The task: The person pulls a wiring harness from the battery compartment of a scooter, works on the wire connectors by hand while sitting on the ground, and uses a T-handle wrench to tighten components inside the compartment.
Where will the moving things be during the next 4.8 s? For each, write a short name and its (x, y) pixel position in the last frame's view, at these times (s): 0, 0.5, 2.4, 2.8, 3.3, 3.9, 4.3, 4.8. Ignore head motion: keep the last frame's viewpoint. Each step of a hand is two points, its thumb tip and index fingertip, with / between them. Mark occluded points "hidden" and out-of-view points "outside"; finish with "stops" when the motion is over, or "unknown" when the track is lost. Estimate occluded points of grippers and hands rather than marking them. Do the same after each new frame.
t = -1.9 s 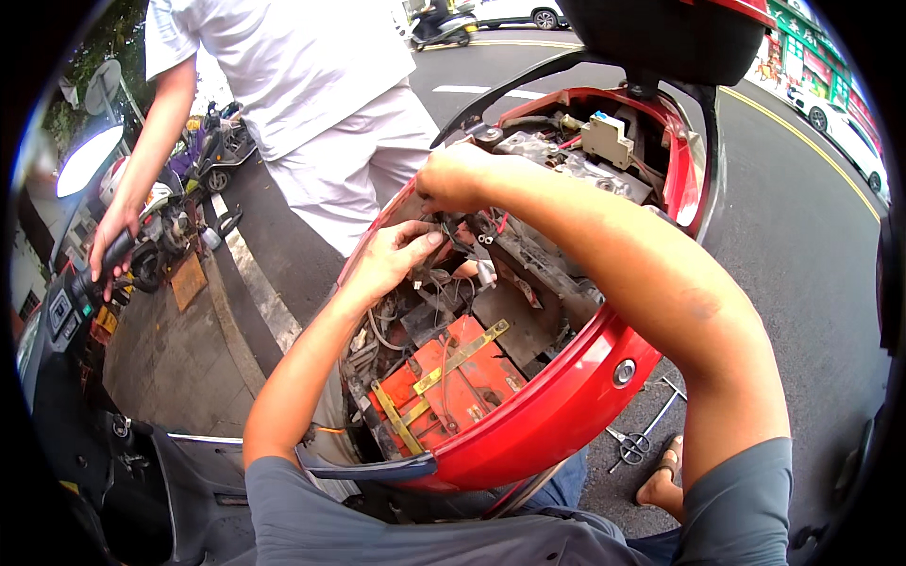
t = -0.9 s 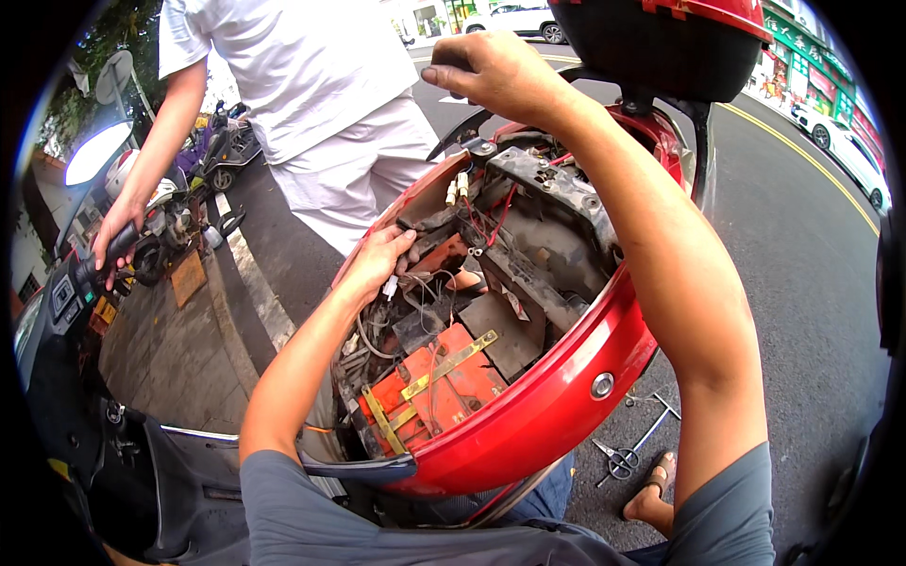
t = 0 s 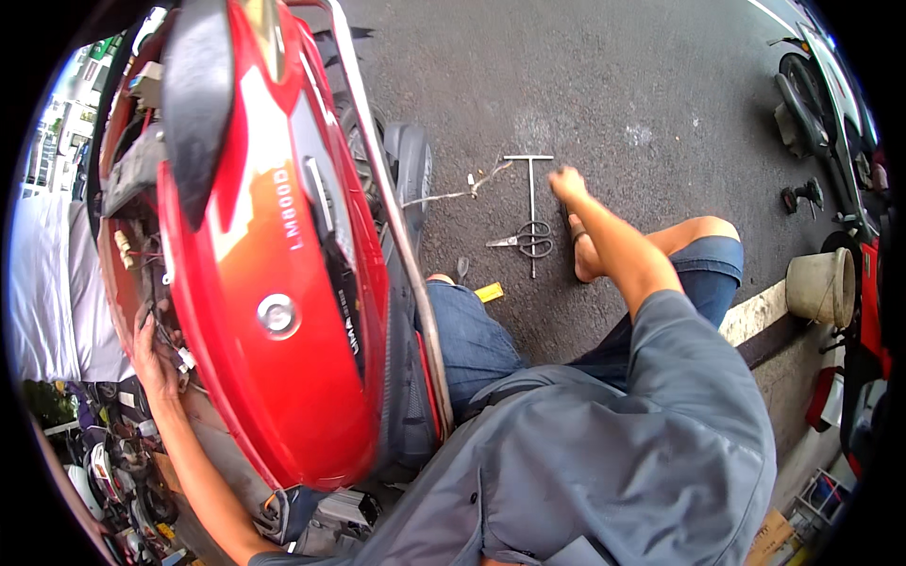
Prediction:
black-handled scissors: (524, 241) (518, 247) (80, 283) (135, 294) (144, 294) (144, 302) (135, 292) (144, 286)
wiring harness with white connectors: (170, 347) (170, 335) (174, 308) (157, 316) (153, 314) (151, 322) (146, 314) (155, 306)
left hand: (147, 317)/(148, 299) (153, 328)/(149, 313) (168, 315)/(157, 295) (133, 306)/(142, 287) (117, 314)/(122, 288) (132, 303)/(133, 296) (123, 304)/(131, 296) (128, 299)/(129, 282)
right hand: (548, 172)/(555, 175) (532, 257)/(525, 229) (72, 311)/(86, 265) (145, 289)/(127, 258) (159, 284)/(150, 259) (148, 304)/(156, 267) (140, 304)/(150, 263) (150, 288)/(156, 250)

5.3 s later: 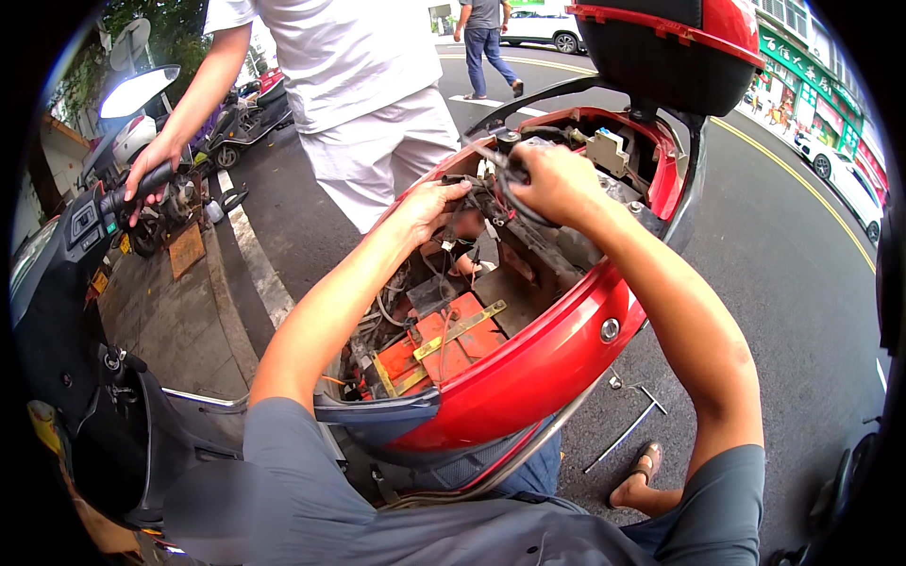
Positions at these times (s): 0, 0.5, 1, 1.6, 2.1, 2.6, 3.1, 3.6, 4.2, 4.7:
black-handled scissors: (510, 175) (637, 134) (622, 151) (666, 198) (647, 208) (656, 212) (661, 215) (654, 212) (522, 242) (504, 229)
wiring harness with white connectors: (464, 205) (455, 225) (447, 237) (472, 250) (509, 264) (538, 237) (483, 278) (476, 283) (486, 254) (473, 249)
left hand: (469, 179)/(472, 170) (451, 199)/(453, 198) (441, 216)/(442, 211) (453, 224)/(451, 236) (554, 273)/(542, 262) (537, 234)/(532, 230) (461, 268)/(474, 273) (463, 280)/(467, 283) (468, 271)/(466, 269) (460, 255)/(456, 251)
right hand: (514, 182)/(525, 164) (620, 142)/(633, 107) (627, 164)/(639, 143) (647, 208)/(650, 171) (633, 220)/(636, 187) (641, 223)/(640, 190) (643, 225)/(646, 195) (640, 225)/(646, 193) (499, 247)/(521, 241) (477, 228)/(497, 230)

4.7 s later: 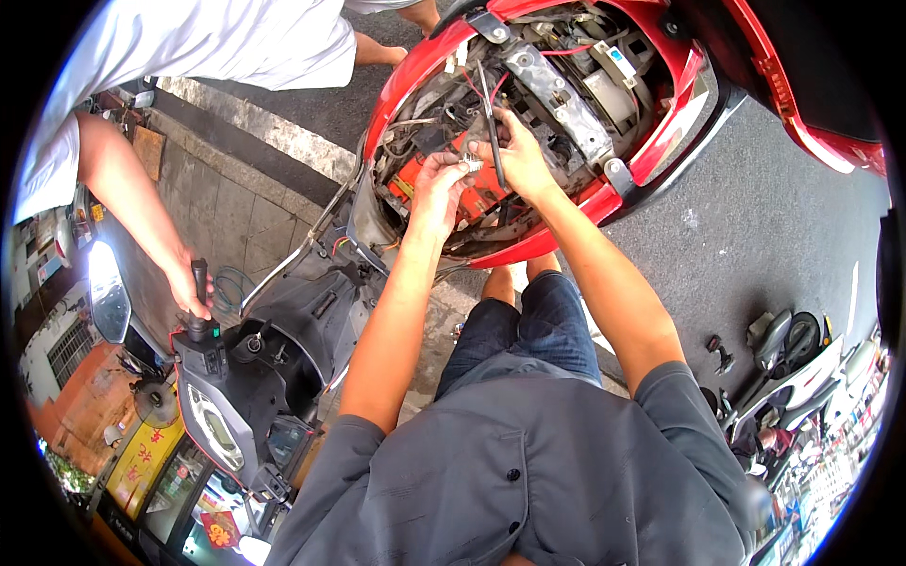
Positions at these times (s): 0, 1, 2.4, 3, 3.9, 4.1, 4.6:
black-handled scissors: (493, 127) (522, 163) (509, 180) (509, 170) (509, 159) stops
wiring harness with white connectors: (469, 156) (462, 132) (475, 124) (480, 139) (488, 135) stops
left hand: (459, 163)/(454, 158) (457, 128)/(459, 129) (462, 112)/(470, 109) (475, 116)/(482, 111) (487, 117)/(490, 120) stops
right hand: (469, 146)/(486, 114) (507, 180)/(526, 147) (493, 195)/(505, 168) (492, 187)/(524, 153) (493, 170)/(524, 149) (494, 171)/(525, 152) (494, 167)/(518, 154)

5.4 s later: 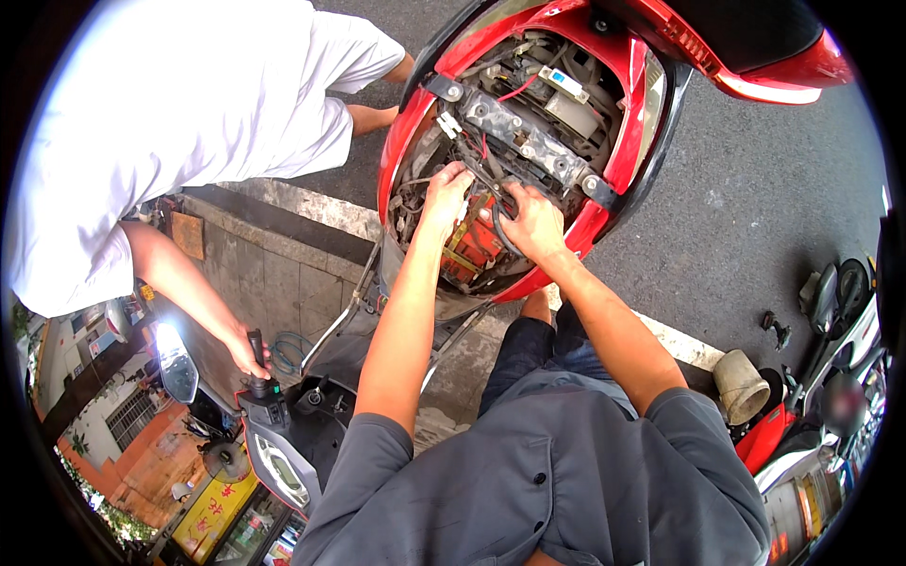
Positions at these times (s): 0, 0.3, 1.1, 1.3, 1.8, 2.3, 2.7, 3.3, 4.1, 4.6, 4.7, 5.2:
black-handled scissors: (498, 197) (499, 193) (498, 190) (497, 189) (497, 181) (491, 178) (492, 177) (490, 173) (505, 185) (467, 215) (467, 219) (481, 222)
wiring harness with white connectors: (474, 181) (476, 177) (475, 178) (473, 179) (477, 181) (476, 178) (478, 180) (475, 177) (473, 184) (455, 182) (455, 181) (462, 168)
left hand: (473, 169)/(479, 169) (474, 169)/(483, 165) (467, 166)/(474, 161) (464, 163)/(472, 157) (468, 164)/(474, 159) (471, 163)/(473, 163) (472, 163)/(473, 163) (467, 167)/(470, 164) (461, 171)/(469, 157) (451, 160)/(465, 164) (452, 159)/(464, 163) (469, 165)/(467, 164)
right hand: (485, 214)/(508, 189) (482, 208)/(508, 182) (490, 205)/(506, 180) (490, 205)/(507, 181) (486, 198)/(508, 171) (480, 194)/(503, 168) (479, 194)/(501, 168) (479, 189)/(498, 162) (487, 194)/(502, 170) (454, 226)/(469, 194) (453, 227)/(466, 201) (484, 207)/(469, 224)

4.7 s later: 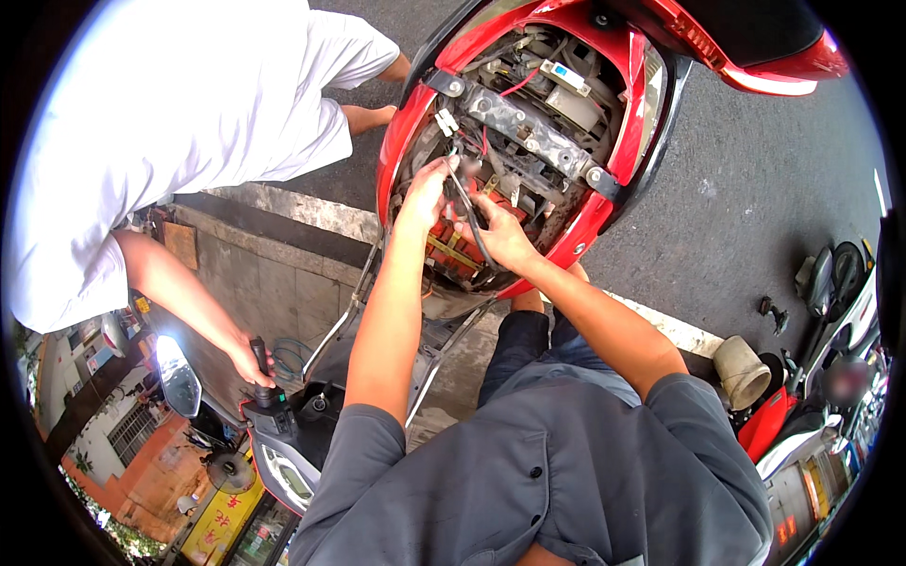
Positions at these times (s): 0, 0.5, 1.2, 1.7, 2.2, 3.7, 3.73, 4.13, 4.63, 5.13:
black-handled scissors: (470, 215) (484, 217) (499, 206) (479, 190) (487, 186) (483, 177) (483, 177) (480, 180) (492, 184) (489, 192)
wiring harness with white connectors: (456, 178) (463, 164) (461, 155) (455, 168) (469, 159) (472, 153) (472, 154) (468, 155) (459, 177) (465, 190)
left hand: (453, 156)/(464, 160) (470, 162)/(467, 160) (468, 145)/(467, 138) (458, 146)/(463, 139) (469, 146)/(472, 133) (471, 143)/(473, 137) (472, 143)/(474, 136) (468, 144)/(470, 138) (453, 153)/(463, 150) (453, 195)/(457, 180)
right hand: (457, 224)/(468, 197) (488, 202)/(472, 220) (484, 197)/(495, 196) (466, 202)/(496, 179) (474, 182)/(475, 186) (470, 166)/(476, 173) (471, 165)/(478, 169) (468, 166)/(470, 175) (486, 167)/(480, 181) (473, 204)/(492, 176)

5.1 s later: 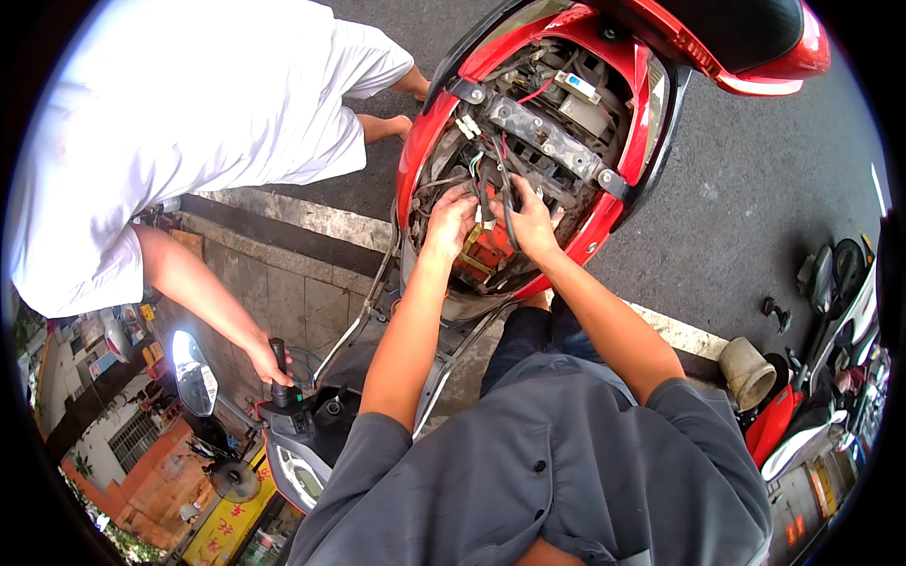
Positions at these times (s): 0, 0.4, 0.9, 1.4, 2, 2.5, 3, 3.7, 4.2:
black-handled scissors: (507, 195) (510, 186) (526, 187) (518, 188) (585, 145) (578, 142) (524, 182) (508, 179) (516, 172)
left hand: (472, 198)/(475, 184) (483, 192)/(484, 189) (421, 197)/(419, 196) (497, 221)/(490, 211) (497, 217)/(492, 204) (477, 210)/(475, 200) (479, 216)/(479, 204) (484, 203)/(489, 193) (484, 205)/(487, 189)
right hand: (492, 206)/(509, 180) (492, 192)/(497, 174) (508, 188)/(504, 176) (505, 200)/(511, 182) (589, 148)/(583, 111) (577, 158)/(584, 124) (510, 201)/(518, 172) (495, 196)/(502, 159) (502, 187)/(510, 159)

